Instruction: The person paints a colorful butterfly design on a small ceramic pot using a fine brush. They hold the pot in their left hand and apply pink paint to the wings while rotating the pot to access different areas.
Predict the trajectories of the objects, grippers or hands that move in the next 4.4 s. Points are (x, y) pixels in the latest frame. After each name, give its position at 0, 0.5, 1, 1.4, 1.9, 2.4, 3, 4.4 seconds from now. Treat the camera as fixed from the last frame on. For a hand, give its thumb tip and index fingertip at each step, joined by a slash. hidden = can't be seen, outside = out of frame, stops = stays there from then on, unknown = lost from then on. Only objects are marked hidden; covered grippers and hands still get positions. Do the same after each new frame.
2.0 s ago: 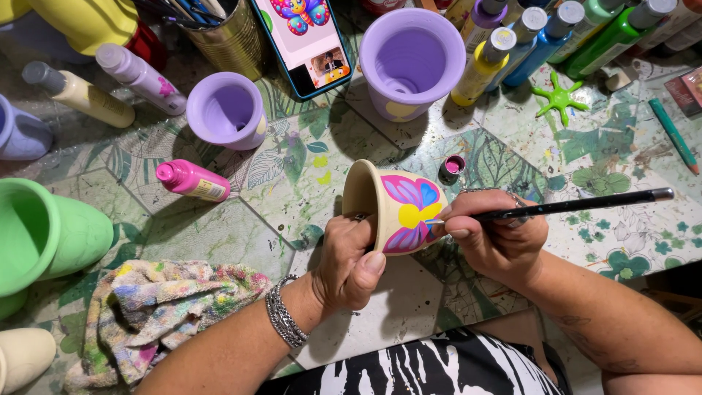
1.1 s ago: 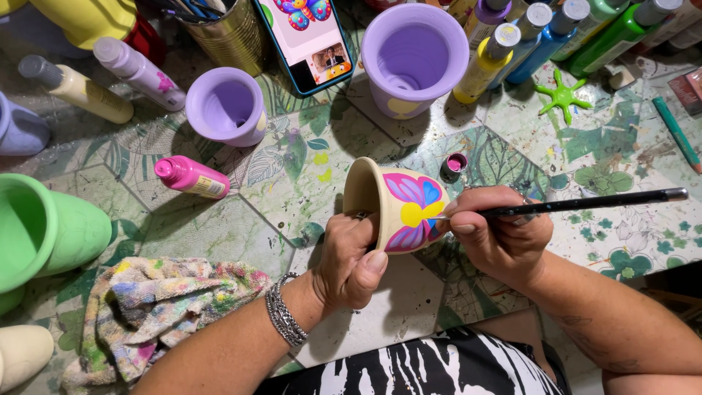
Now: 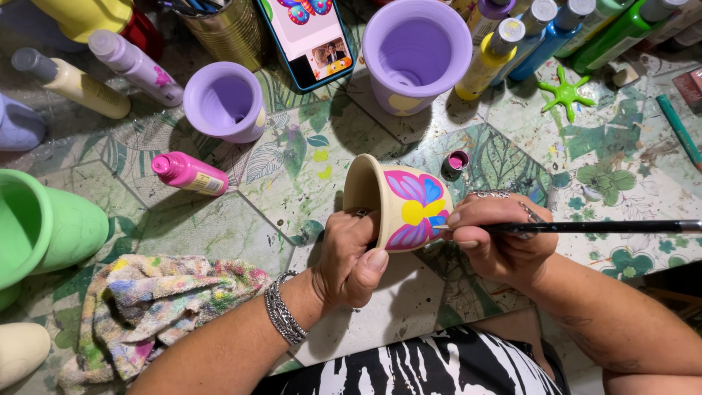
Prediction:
cream ceramic pot with butterfly design: (399, 204) (399, 204) (400, 203) (397, 196) (398, 195) (396, 189) stops
fine black-handled paintbrush: (568, 227) (564, 236) (564, 233) (601, 184) (544, 129) (554, 136) (551, 211) (550, 223)
left hand: (386, 257)/(391, 253) (385, 258)/(391, 252) (387, 257)/(390, 254) (376, 234)/(372, 245) (382, 224)/(383, 239) (371, 221)/(374, 238) (371, 208)/(373, 233) (374, 210)/(372, 233)
right hand: (463, 234)/(458, 224) (456, 234)/(454, 227) (458, 236)/(458, 231) (539, 186)/(529, 179) (478, 144)/(479, 146) (485, 144)/(482, 151) (448, 217)/(440, 205) (440, 214)/(438, 202)

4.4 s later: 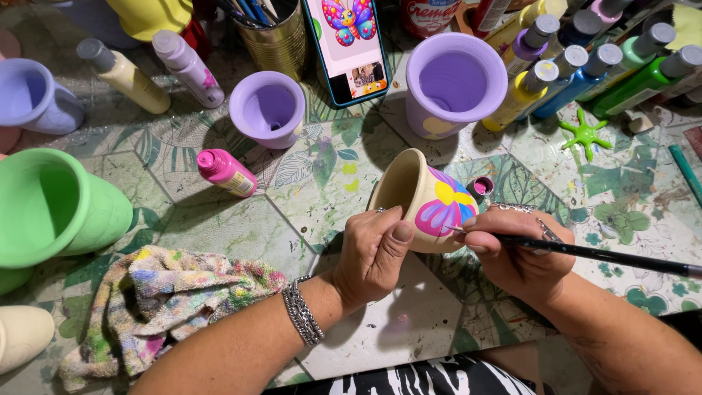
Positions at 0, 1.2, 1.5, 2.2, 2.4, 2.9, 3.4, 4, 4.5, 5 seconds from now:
fine black-handled paintbrush: (579, 251) (571, 260) (570, 258) (567, 256) (568, 257) (566, 255) (565, 255) (563, 257) (565, 254) (594, 235)
right hand: (470, 234)/(466, 223) (469, 243)/(474, 231) (467, 241)/(479, 236) (470, 235)/(474, 229) (475, 238)/(484, 228) (471, 234)/(478, 235) (472, 241)/(500, 240) (471, 241)/(476, 232) (471, 235)/(481, 235) (563, 232)/(552, 218)

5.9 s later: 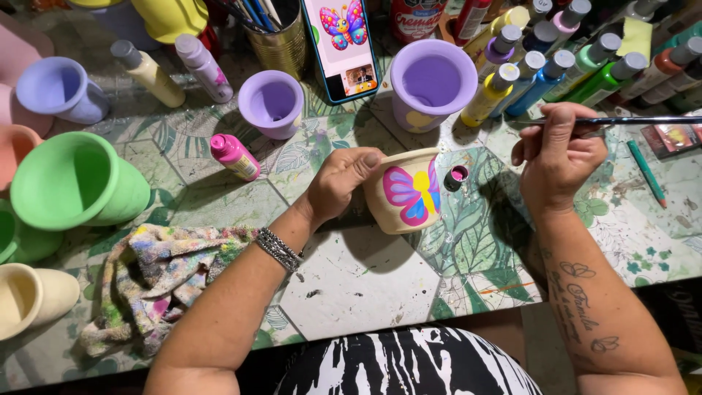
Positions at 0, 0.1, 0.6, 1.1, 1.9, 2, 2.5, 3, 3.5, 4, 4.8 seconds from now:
cream ceramic pot with butterfly design: (404, 191) (406, 193) (411, 191) (405, 190) (412, 185) (412, 186) (406, 192) (407, 219) stops
fine black-handled paintbrush: (609, 121) (613, 126) (565, 138) (513, 158) (572, 147) (556, 157) (562, 168) (543, 204) (531, 226) stops
left hand: (378, 154)/(379, 184) (383, 157)/(367, 185) (390, 147)/(382, 180) (379, 155)/(372, 187) (385, 156)/(374, 193) (385, 156)/(376, 194) (376, 185)/(367, 223) (412, 266)/(394, 262) (412, 269)/(414, 245) (411, 271)/(416, 241) (410, 271)/(417, 240)
right hand: (562, 109)/(543, 114) (550, 114)/(528, 124) (505, 148)/(502, 159) (466, 161)/(467, 163) (508, 158)/(493, 164) (491, 169)/(481, 172) (507, 178)/(487, 182) (474, 219)/(469, 222) (457, 234)/(470, 235) (456, 225)/(465, 234) (455, 226)/(458, 231)

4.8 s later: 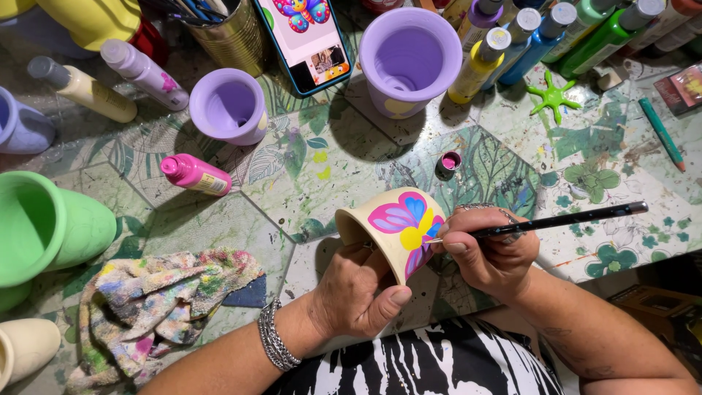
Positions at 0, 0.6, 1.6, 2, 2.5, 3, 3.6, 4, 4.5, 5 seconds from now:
fine black-handled paintbrush: (535, 225) (540, 225) (565, 216) (549, 228) (540, 234) (546, 231) (541, 239) (543, 238) (545, 236) (549, 231)
left hand: (403, 291)/(408, 251) (403, 291)/(410, 252) (405, 292)/(404, 259) (423, 302)/(418, 250) stops
right hand: (449, 236)/(453, 238) (454, 239)/(453, 237) (480, 232)/(472, 228) (482, 249)/(467, 244) (466, 252)/(459, 244) (472, 245)/(462, 241) (466, 254)/(458, 247) (468, 253)/(458, 246) (466, 248)/(461, 242) (474, 243)/(465, 240)

